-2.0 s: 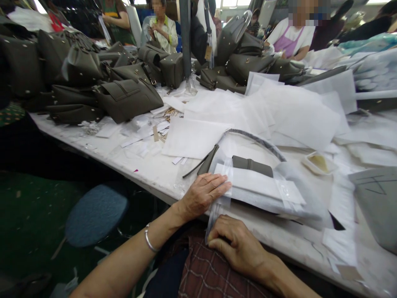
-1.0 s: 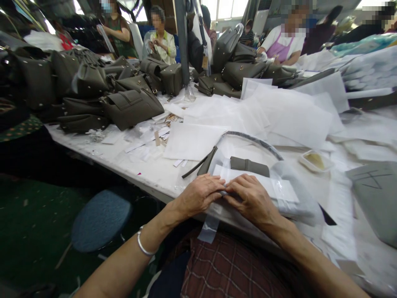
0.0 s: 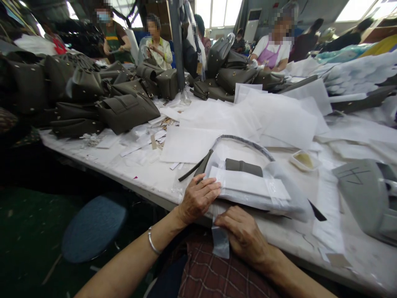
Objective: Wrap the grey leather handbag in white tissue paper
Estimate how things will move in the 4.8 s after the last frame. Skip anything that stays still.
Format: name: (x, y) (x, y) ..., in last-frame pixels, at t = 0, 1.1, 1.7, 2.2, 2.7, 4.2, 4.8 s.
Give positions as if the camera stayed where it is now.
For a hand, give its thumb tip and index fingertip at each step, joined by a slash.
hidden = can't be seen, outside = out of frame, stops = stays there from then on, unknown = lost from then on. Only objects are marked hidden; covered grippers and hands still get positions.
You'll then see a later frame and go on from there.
strip of clear tape: (219, 228) (220, 182) (222, 180) hidden hidden hidden hidden
strip of clear tape: hidden hidden hidden hidden outside (259, 184) (214, 169)
left hand: (216, 194)/(222, 193) (215, 182)/(217, 186) (231, 199)/(228, 183) (228, 194)/(229, 183) (228, 193)/(230, 182) (228, 197)/(226, 183) (228, 197)/(226, 182)
right hand: (225, 222)/(216, 228) (219, 177)/(222, 179) (222, 171)/(224, 172) outside outside (262, 190)/(272, 199) (222, 176)/(225, 176)

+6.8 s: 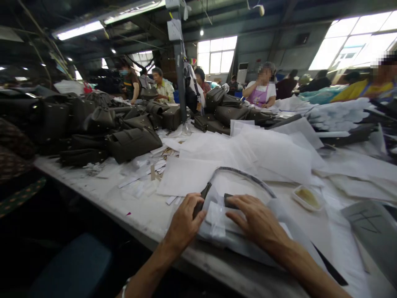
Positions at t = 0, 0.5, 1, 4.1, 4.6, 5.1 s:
grey leather handbag in white wrapping: (242, 219) (230, 237) (233, 231) hidden hidden (229, 217)
white wrapping sheet: (186, 177) (186, 177) (186, 177) (229, 154) (221, 156) (206, 154)
bunch of white wrapping sheets: (208, 147) (208, 147) (208, 147) (210, 122) (214, 124) (202, 126)
left hand: (203, 214)/(205, 205) (213, 237)/(210, 207) (209, 250)/(211, 215) (226, 147)/(222, 136) (210, 152)/(208, 148) (175, 155)/(171, 152)

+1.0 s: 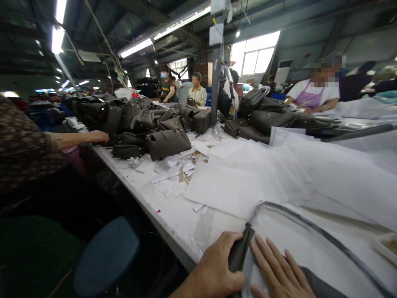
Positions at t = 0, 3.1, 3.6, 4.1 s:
grey leather handbag in white wrapping: (292, 277) hidden hidden (273, 249)
white wrapping sheet: (223, 189) (275, 168) (262, 168) (245, 164)
bunch of white wrapping sheets: (242, 156) (250, 128) (255, 130) (241, 132)
left hand: (242, 278)/(245, 236) (263, 157)/(258, 143) (242, 159)/(239, 154) (202, 157)/(199, 155)

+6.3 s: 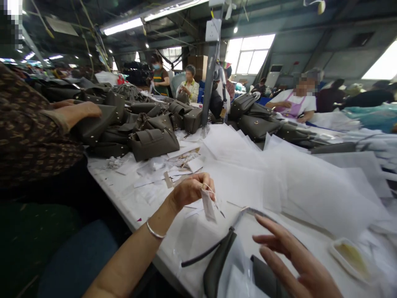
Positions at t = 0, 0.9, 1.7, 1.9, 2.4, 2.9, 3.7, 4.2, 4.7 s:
grey leather handbag in white wrapping: (254, 275) (254, 275) (254, 275) (254, 275) (254, 275) (254, 275) (254, 275) (262, 289) (261, 280)
hang tag with string: (209, 205) (227, 214) (221, 228) (220, 222) (222, 233) (235, 238) (261, 252) (237, 228) (234, 223)
left hand: (205, 189)/(203, 189) (223, 194)/(222, 196) (222, 197)/(222, 197) (225, 203)/(225, 205) (220, 214)/(220, 219) (248, 254)/(252, 233) (254, 231)/(263, 236) (234, 225)/(242, 225) (231, 215)/(233, 218)

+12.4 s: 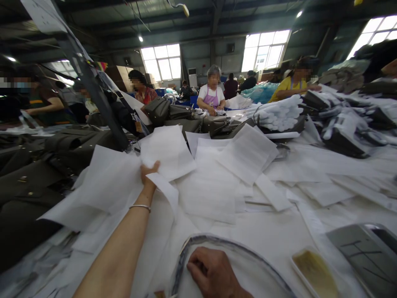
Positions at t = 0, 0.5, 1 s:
grey leather handbag in white wrapping: (226, 277) (234, 283) (239, 288)
bunch of white wrapping sheets: hidden (169, 149) (179, 148)

